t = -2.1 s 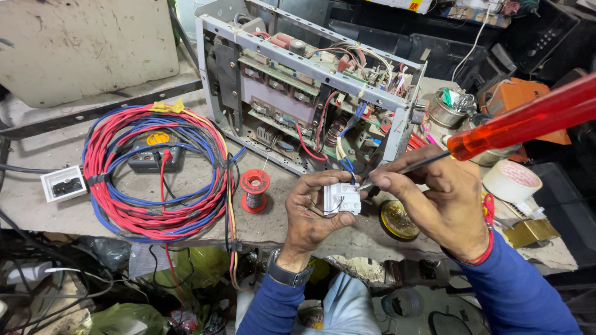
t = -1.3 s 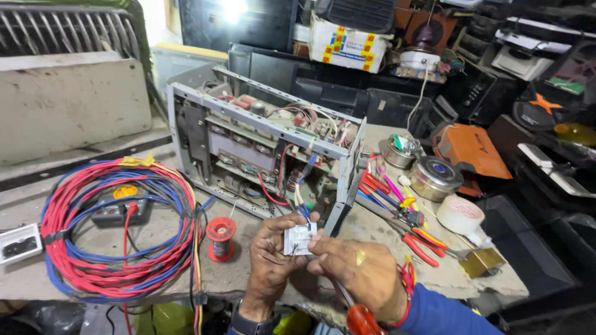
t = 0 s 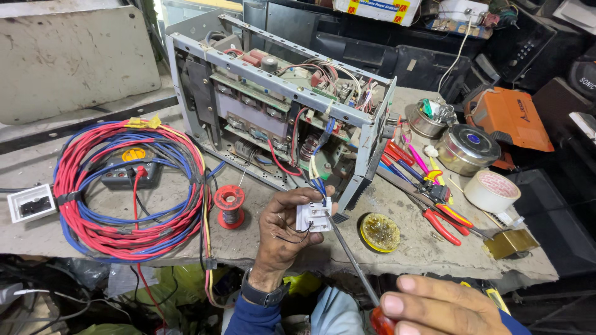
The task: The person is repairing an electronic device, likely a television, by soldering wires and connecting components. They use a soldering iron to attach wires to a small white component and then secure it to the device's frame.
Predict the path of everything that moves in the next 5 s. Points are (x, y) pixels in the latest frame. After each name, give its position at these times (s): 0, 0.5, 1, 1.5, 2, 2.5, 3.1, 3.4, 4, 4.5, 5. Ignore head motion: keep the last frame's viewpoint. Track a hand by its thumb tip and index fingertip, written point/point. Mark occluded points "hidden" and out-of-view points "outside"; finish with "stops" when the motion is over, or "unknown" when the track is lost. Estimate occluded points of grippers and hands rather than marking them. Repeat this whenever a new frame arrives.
red-handled screwdriver: (376, 307) (453, 261) (456, 229) (512, 198) (411, 175) (380, 186) stops
white switch block: (314, 217) (313, 215) (316, 215) (311, 216) (314, 224) (316, 228) (384, 223) (407, 208) (401, 207) (414, 206) (416, 209)
blue-tipped wire pair: (319, 184) (316, 183) (318, 183) (313, 188) (321, 186) (321, 186) (321, 186) (321, 158) (359, 149) (373, 159) (369, 162)
left hand: (322, 238)/(307, 203) (323, 238)/(305, 201) (328, 237)/(309, 202) (323, 239)/(305, 205) (325, 245)/(309, 209) (328, 246)/(309, 212) (312, 227)/(314, 191) (311, 172)/(327, 159) (339, 156)/(333, 145) (352, 167)/(355, 155) (352, 163)/(356, 153)
right hand: (410, 325)/(409, 313) (528, 285)/(530, 249) (396, 217)/(432, 192) (490, 200)/(515, 181) (416, 194)/(425, 182) (370, 232)/(378, 211) (389, 244)/(396, 212) (410, 224)/(420, 196) (405, 223)/(414, 200) (415, 222)/(430, 188) (388, 160)/(384, 151)

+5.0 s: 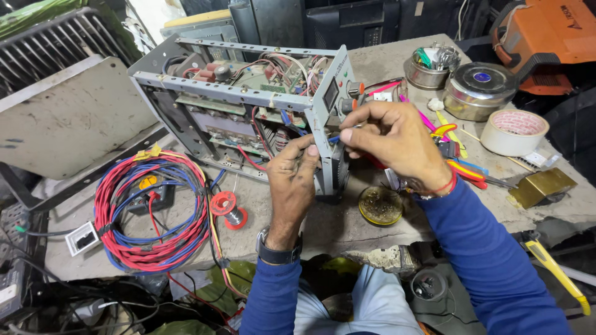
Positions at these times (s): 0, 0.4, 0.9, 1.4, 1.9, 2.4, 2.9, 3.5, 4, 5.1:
white switch block: (395, 180) (395, 180) (395, 180) (395, 180) (399, 172) (406, 159) (401, 158) (399, 140) (389, 130) (373, 136)
blue-tipped wire pair: (334, 140) (341, 129) (349, 130) (355, 124) (356, 130) (354, 129) (356, 129) (353, 139) (355, 136) (359, 134)
left hand: (316, 145)/(319, 133) (333, 142)/(324, 129) (348, 135)/(339, 118) (334, 140)/(340, 126) (335, 142)/(341, 128) (335, 139)/(339, 127) (341, 137)/(343, 127) (338, 145)/(340, 132) (338, 147)/(338, 131) (347, 151)/(348, 139)
right hand: (347, 135)/(344, 125) (362, 119)/(358, 117) (366, 118)/(361, 119) (394, 131)/(391, 108) (414, 190)/(409, 137) (404, 168)/(423, 135) (401, 166)/(426, 131) (420, 127)/(388, 102) (406, 122)/(382, 102) (402, 125)/(382, 119)

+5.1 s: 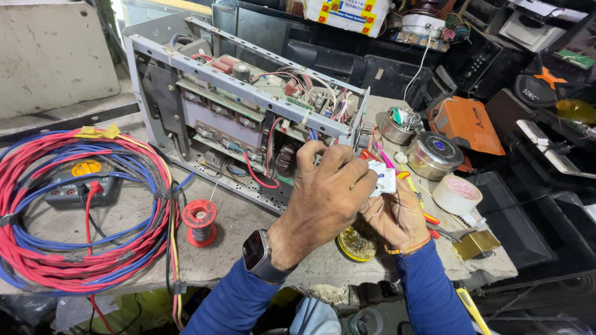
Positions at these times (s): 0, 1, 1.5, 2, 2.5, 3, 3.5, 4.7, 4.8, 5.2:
red-handled screwdriver: (367, 196) (367, 196) (413, 167) (572, 207) (548, 200) (542, 204) (539, 207) (524, 203) (518, 210) (522, 208)
left hand: (366, 189)/(370, 178) (374, 191)/(372, 157) (384, 195)/(375, 156) (380, 195)/(382, 154) (380, 199)/(381, 156) (381, 200)/(380, 157) (380, 201)/(381, 158) (376, 197)/(381, 156) stops
right hand: (394, 173)/(376, 164) (392, 170)/(386, 153) (405, 179)/(417, 142) outside/(591, 211) outside/(571, 201) outside/(569, 198) outside/(568, 204) (576, 240)/(557, 234) (574, 229)/(559, 230) (576, 236)/(566, 224)

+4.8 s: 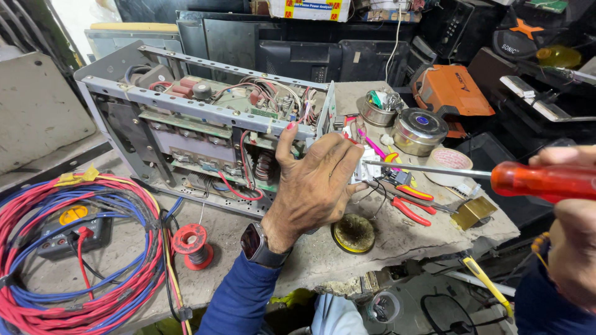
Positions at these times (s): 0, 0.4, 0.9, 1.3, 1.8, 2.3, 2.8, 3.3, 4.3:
red-handled screwdriver: (503, 178) (504, 175) (497, 194) (501, 190) (515, 209) (537, 231) (520, 243) (516, 234) (547, 242)
white switch block: (367, 167) (366, 167) (365, 162) (361, 165) (358, 159) (358, 157) (355, 162) (353, 164) (355, 167)
left hand: (362, 187)/(358, 147) (361, 187)/(357, 146) (357, 185)/(356, 145) (353, 178)/(359, 141) (344, 158)/(351, 131) (357, 169)/(363, 124) (348, 159)/(359, 127) (351, 167)/(362, 128) (353, 169)/(364, 131)
right hand: (561, 187)/(548, 189) (563, 194)/(552, 184) (544, 224)/(553, 198) (527, 212)/(546, 182) (500, 231)/(508, 203) (510, 270)/(478, 227) (485, 278)/(473, 232) (492, 281)/(476, 241) (493, 276)/(488, 245)

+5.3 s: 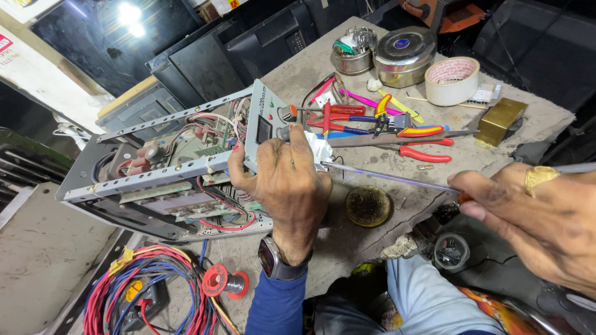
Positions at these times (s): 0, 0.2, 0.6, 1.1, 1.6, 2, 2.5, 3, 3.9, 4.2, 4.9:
red-handled screwdriver: (458, 194) (458, 192) (455, 182) (403, 151) (357, 202) stops
left hand: (303, 161)/(293, 124) (307, 161)/(293, 124) (305, 161)/(299, 119) (315, 167)/(321, 132) (365, 248)/(364, 218) (373, 269)/(363, 217) (357, 269)/(339, 249) (371, 229)/(329, 205) (352, 255)/(316, 234) (320, 281)/(301, 258) (305, 281)/(290, 264)
right hand: (466, 209)/(457, 177) (466, 199)/(457, 181) (476, 185)/(465, 169) (438, 163)/(441, 146) (372, 251)/(359, 226) (360, 256)/(347, 244) (375, 229)/(365, 209) (391, 236)/(375, 204) (413, 220)/(397, 211) (410, 214)/(416, 211) (411, 216)/(400, 207)

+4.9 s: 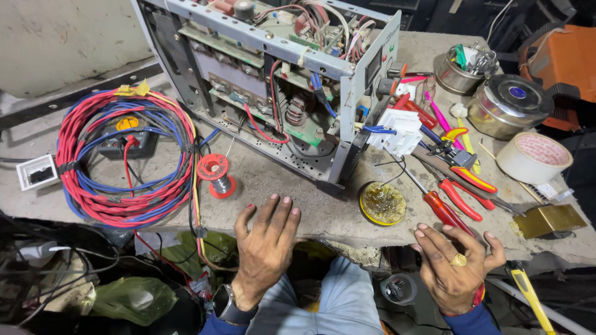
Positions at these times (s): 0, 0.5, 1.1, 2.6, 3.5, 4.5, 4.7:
white switch block: (396, 131) (396, 131) (396, 131) (384, 136) (403, 119) (396, 121) (396, 121)
dark grey wire: (309, 154) (309, 154) (320, 153) (301, 134) (330, 122) (303, 146) (297, 151)
left hand: (295, 232)/(295, 209) (303, 242)/(290, 247) (319, 165)/(321, 140) (298, 142)/(303, 133) (337, 127)/(345, 120) (318, 187)/(309, 153) (306, 192)/(295, 170)
right hand: (420, 244)/(419, 231) (420, 246)/(444, 254) (397, 176)/(442, 112) (387, 165)/(402, 114) (402, 143)/(420, 99) (380, 165)/(444, 106) (400, 164)/(460, 132)

